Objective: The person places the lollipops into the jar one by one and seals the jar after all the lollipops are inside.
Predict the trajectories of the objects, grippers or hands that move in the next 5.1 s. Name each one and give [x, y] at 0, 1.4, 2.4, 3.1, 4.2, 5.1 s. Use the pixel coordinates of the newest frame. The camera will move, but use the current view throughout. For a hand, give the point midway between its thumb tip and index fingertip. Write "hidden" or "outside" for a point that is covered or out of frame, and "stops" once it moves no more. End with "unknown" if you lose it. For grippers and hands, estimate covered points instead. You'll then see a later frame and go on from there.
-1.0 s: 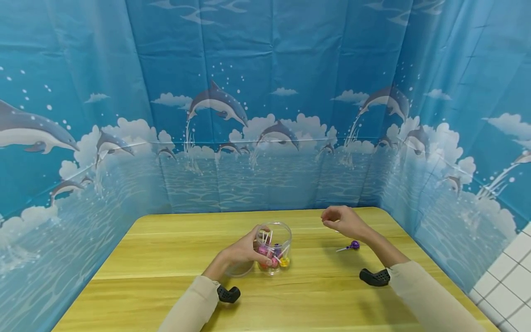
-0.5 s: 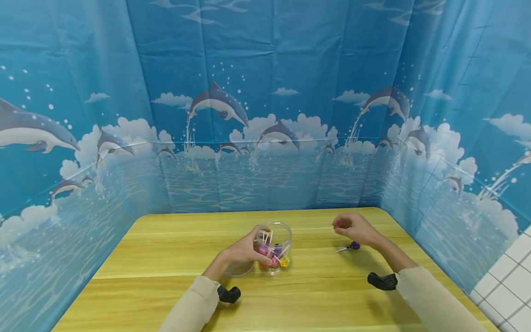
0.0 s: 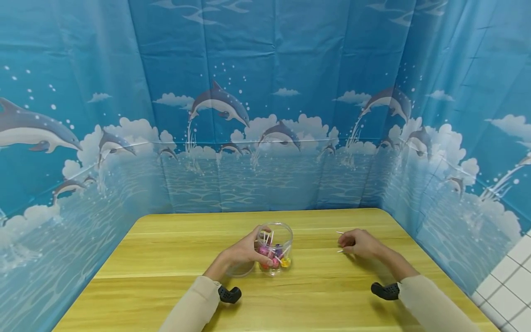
purple lollipop: [343, 250] [327, 232] [272, 231] [279, 247] stops
right hand: [348, 246] [337, 224] [285, 221] [281, 224] [330, 217] [348, 231]

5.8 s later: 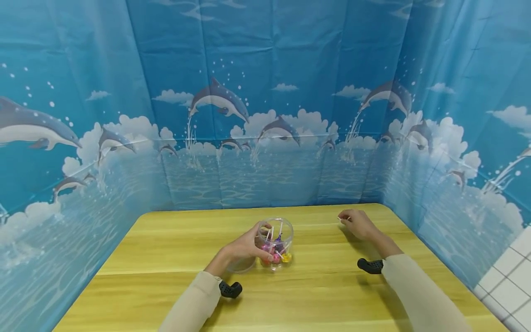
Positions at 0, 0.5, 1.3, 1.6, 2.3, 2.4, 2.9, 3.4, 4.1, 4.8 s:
purple lollipop: [342, 219] [332, 222] [309, 214] [296, 213] [280, 237] [279, 240] hidden hidden hidden hidden
clear round plastic jar lid: [242, 264] [242, 264] [242, 264] [242, 264] [242, 264] [242, 264] [242, 264] [242, 264] [240, 255] [238, 240]
left hand: [281, 241] [280, 241] [281, 240] [281, 240] [281, 239] [281, 239] [281, 240] [278, 241] [246, 256] [250, 236]
right hand: [347, 219] [342, 214] [325, 207] [312, 205] [287, 226] [285, 226] [288, 218] [282, 231] stops

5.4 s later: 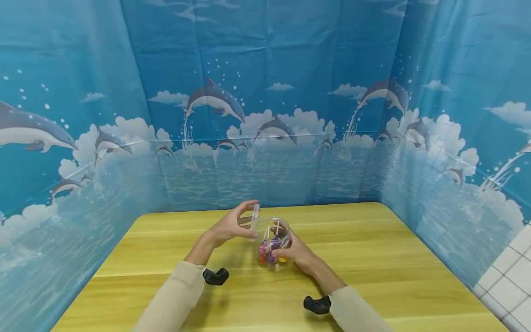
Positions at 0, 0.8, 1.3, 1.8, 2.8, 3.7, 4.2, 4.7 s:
clear round plastic jar lid: [255, 219] [275, 228] stops
left hand: [267, 216] [291, 229] [292, 227] [293, 227] [295, 231] [294, 224] [293, 226] [290, 223]

